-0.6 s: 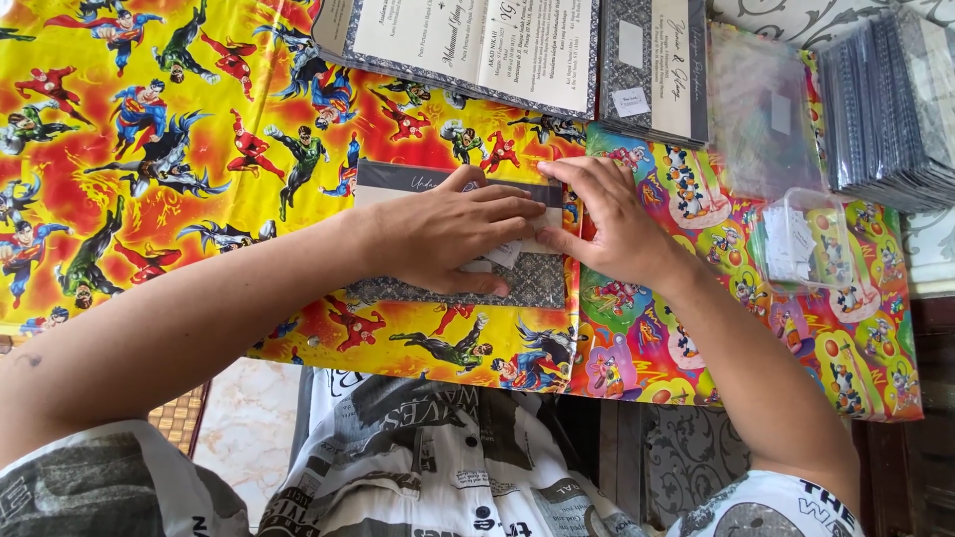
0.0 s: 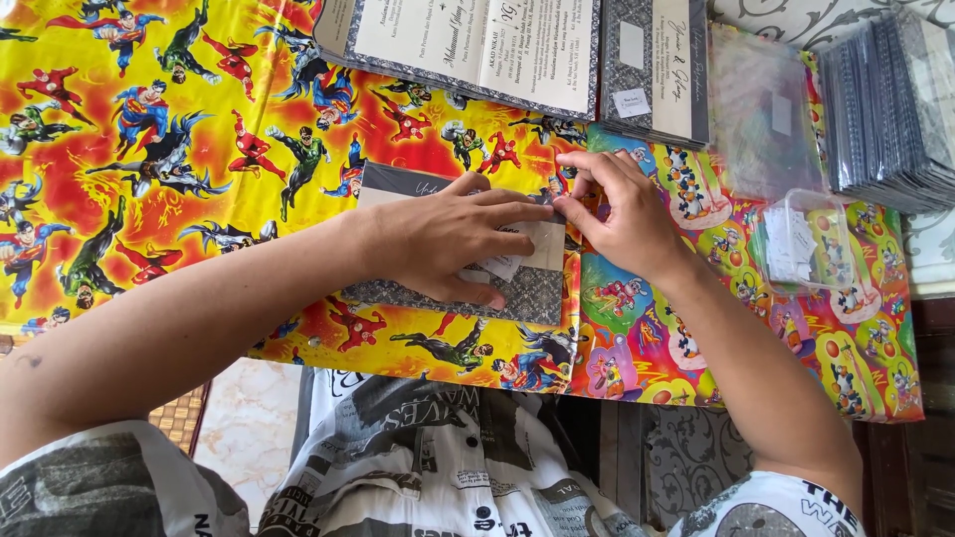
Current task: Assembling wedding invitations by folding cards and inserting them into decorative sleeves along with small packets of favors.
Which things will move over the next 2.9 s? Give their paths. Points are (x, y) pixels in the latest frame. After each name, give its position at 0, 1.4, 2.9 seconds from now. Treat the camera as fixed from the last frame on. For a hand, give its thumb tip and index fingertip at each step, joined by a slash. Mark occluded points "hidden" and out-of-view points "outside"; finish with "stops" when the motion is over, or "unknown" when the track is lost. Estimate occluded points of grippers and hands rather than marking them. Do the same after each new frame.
right hand: (560, 201)/(558, 161) (538, 256)/(541, 175) (550, 212)/(550, 159)

